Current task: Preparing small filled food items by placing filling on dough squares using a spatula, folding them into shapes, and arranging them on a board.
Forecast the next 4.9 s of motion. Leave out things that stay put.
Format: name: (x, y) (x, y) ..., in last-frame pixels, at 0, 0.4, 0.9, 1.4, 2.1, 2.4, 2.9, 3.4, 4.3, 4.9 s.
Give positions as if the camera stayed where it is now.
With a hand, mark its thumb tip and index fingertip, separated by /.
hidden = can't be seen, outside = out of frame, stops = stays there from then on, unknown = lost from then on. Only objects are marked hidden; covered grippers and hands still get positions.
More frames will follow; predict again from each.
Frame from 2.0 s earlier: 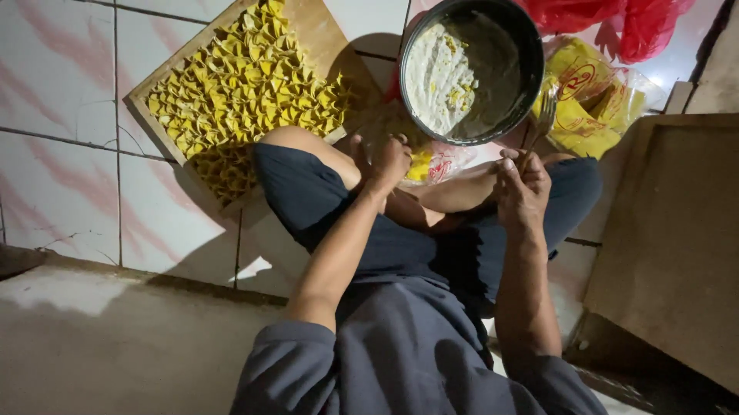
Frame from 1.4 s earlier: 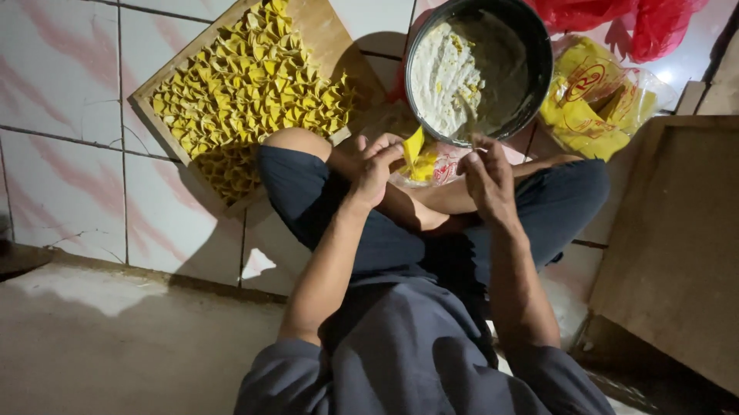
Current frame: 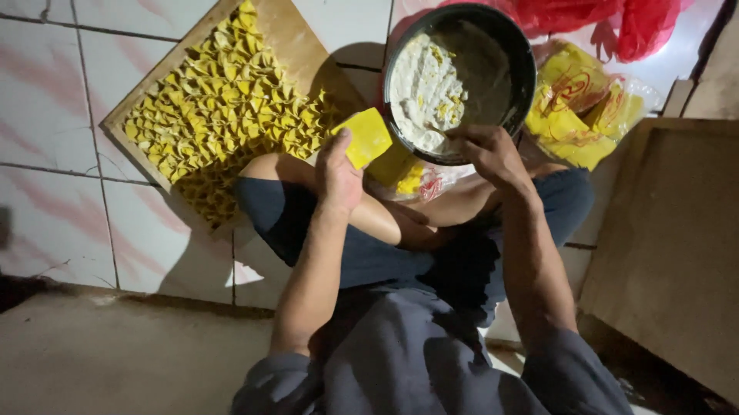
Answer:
metal fork: (442, 131) (437, 143) (477, 143) (512, 158) (513, 171) (512, 173) (511, 166) (504, 152) (493, 124) (497, 130)
yellow dough square: (364, 137) (409, 126) (397, 129) (436, 176) (448, 190) (447, 195) (450, 193) (445, 192) (302, 73) (312, 89)
left hand: (347, 124)/(354, 116) (381, 115)/(392, 110) (373, 111)/(380, 115) (424, 182)/(434, 162) (444, 192)/(446, 190) (439, 194)/(442, 195) (442, 195)/(447, 189) (434, 197)/(443, 186) (303, 71)/(304, 88) (302, 94)/(309, 91)
right hand: (454, 143)/(446, 141) (450, 174)/(448, 155) (476, 170)/(478, 151) (463, 171)/(474, 157) (454, 190)/(471, 173) (451, 198)/(476, 168) (457, 192)/(489, 153) (456, 192)/(490, 146) (464, 158)/(482, 131) (470, 164)/(489, 138)

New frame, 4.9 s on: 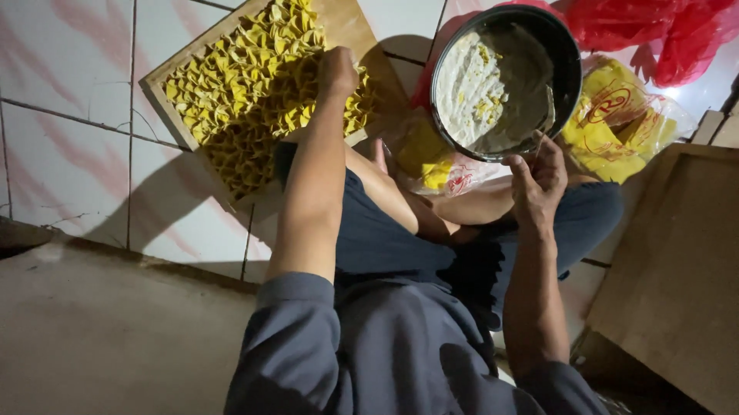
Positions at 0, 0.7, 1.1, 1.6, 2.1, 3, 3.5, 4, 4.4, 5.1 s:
metal fork: (546, 124) (548, 132) (559, 134) (475, 118) (471, 122) (482, 139) (482, 138) (534, 135) (556, 134) (553, 141)
yellow dough square: hidden hidden hidden (420, 135) (426, 118) (451, 111) (455, 106) (474, 138) (489, 151) (491, 165)
left hand: (346, 75)/(352, 73) (417, 140)/(418, 140) (423, 145)/(420, 148) (430, 130)/(413, 126) (420, 103)/(421, 110) (433, 92)/(439, 90) (438, 87)/(442, 81) (466, 112)/(463, 120) (486, 169)/(488, 139) (482, 168)/(484, 165)
right hand: (514, 155)/(535, 132) (517, 159)/(540, 134) (536, 163)/(554, 140) (491, 140)/(490, 139) (481, 145)/(485, 142) (485, 160)/(490, 143) (500, 176)/(498, 156) (492, 158)/(506, 163) (515, 153)/(524, 143) (501, 161)/(523, 145)

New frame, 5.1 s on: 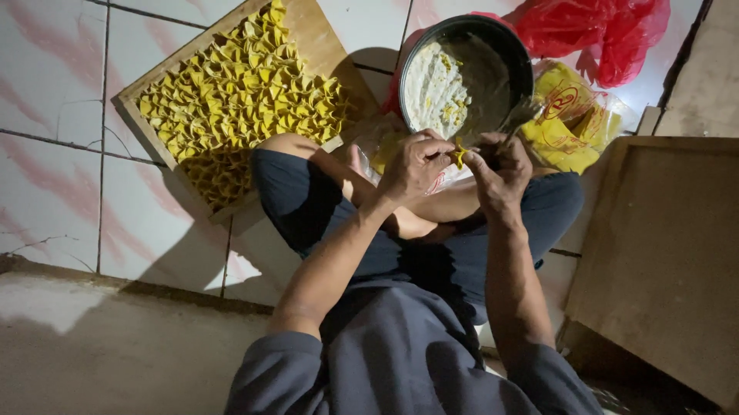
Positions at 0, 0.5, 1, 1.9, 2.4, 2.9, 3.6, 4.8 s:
metal fork: (512, 129) (504, 131) (502, 126) (492, 131) (485, 129) (510, 139) (515, 138) (479, 152)
yellow dough square: (458, 154) (454, 156) (450, 158) (452, 154) (421, 137) (319, 56) (320, 75) hidden
left hand: (450, 158)/(452, 155) (451, 156)/(449, 158) (444, 162)/(448, 152) (443, 163)/(455, 157) (417, 141)/(420, 141) (310, 62)/(317, 55) (314, 68)/(311, 50) (400, 161)/(398, 158)
right hand: (467, 151)/(486, 135) (462, 156)/(487, 128) (462, 157)/(490, 125) (465, 152)/(463, 150) (465, 151)/(462, 153) (487, 160)/(481, 151) (490, 161)/(484, 154) (464, 173)/(459, 167)

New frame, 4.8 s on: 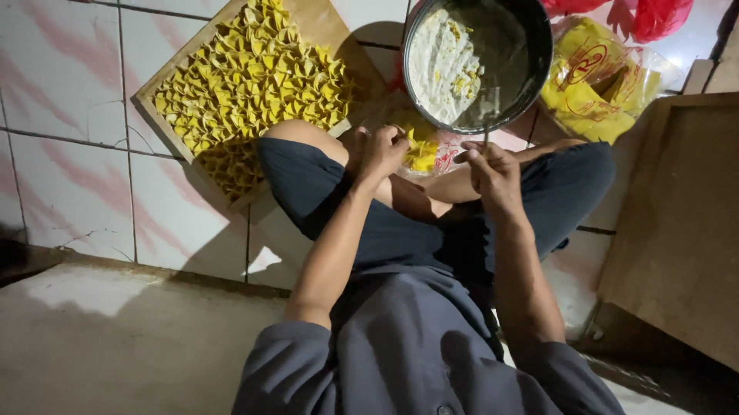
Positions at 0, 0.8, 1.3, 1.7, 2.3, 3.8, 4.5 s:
metal fork: (487, 127) (483, 97) (455, 90) (454, 104) (455, 93) (440, 107) (434, 107)
yellow dough square: (410, 138) (412, 130) (399, 127) (383, 121) (396, 95) (374, 91) (407, 88)
left hand: (408, 141)/(406, 139) (386, 118)/(385, 121) (387, 118)/(389, 110) (373, 104)/(375, 106) (377, 78)/(386, 81) (349, 74)/(359, 81) (377, 73)/(388, 74)
right hand: (471, 150)/(466, 144) (486, 126)/(479, 110) (460, 107)/(445, 96) (458, 123)/(451, 118) (468, 115)/(458, 95) (450, 119)/(439, 115) (458, 131)/(449, 118)

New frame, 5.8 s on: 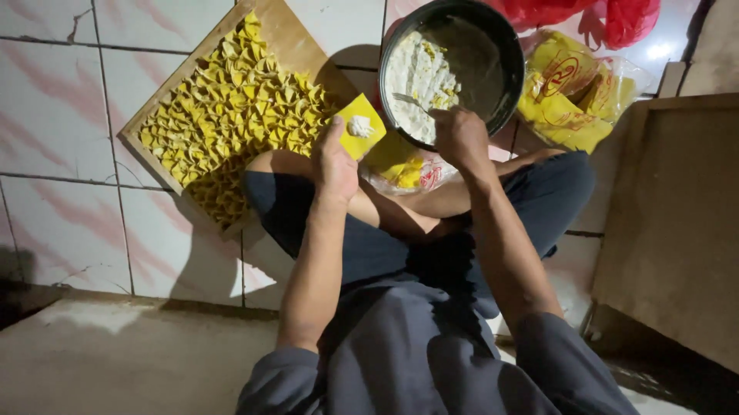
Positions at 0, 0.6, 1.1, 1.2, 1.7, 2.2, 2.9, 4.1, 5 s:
metal fork: (420, 106) (435, 115) (428, 143) (454, 147) (501, 133) (503, 163) (497, 141) (467, 138) (473, 123)
yellow dough square: (359, 127) (363, 120) (386, 119) (381, 120) (422, 162) (446, 171) (442, 179) (448, 173) (295, 52)
left hand: (339, 109)/(348, 112) (344, 106)/(353, 109) (357, 105)/(369, 111) (355, 107)/(367, 110) (400, 173)/(412, 158) (435, 178)/(436, 176) (434, 180)/(436, 172) (431, 181)/(443, 182) (284, 55)/(290, 43)
right hand: (439, 124)/(431, 117) (445, 128)/(435, 115) (445, 167)/(445, 153) (453, 165)/(457, 159) (451, 159)/(470, 159) (452, 175)/(461, 166) (450, 175)/(467, 141) (451, 167)/(452, 167) (457, 153)/(465, 166)

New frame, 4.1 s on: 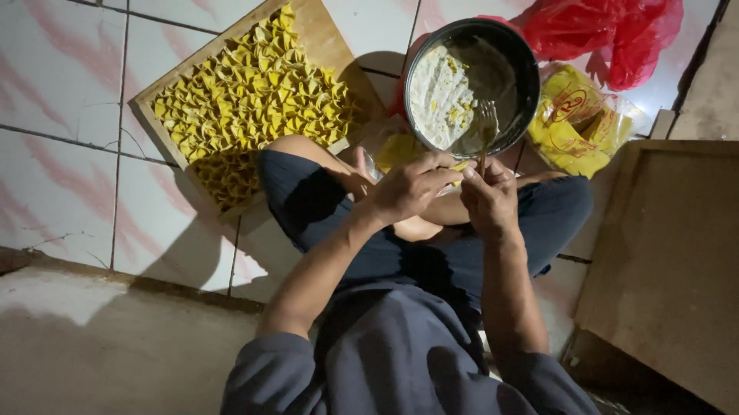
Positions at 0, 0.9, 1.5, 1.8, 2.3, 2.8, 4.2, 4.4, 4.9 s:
metal fork: (485, 141) (491, 128) (488, 130) (501, 128) (513, 141) (490, 152) (477, 155) (469, 157) (470, 159)
yellow dough square: (464, 171) (322, 46) (317, 64) hidden hidden hidden hidden hidden hidden
yellow dough square: hidden hidden hidden hidden hidden (409, 155) (450, 167) (446, 178) (431, 178)
left hand: (449, 176)/(460, 177) (311, 47)/(319, 37) (309, 65)/(315, 59) (317, 60)/(324, 48) (400, 163)/(399, 157) (408, 164)/(405, 166) (444, 184)/(440, 172) (439, 179)/(436, 176) (429, 171)/(427, 173)
right hand: (466, 167)/(467, 167) (473, 155)/(479, 168) (471, 155)/(467, 151) (481, 155)/(479, 159) (494, 168)/(491, 162) (472, 178)/(474, 175) (451, 181)/(454, 189) (445, 186)/(449, 191) (444, 191)/(450, 183)

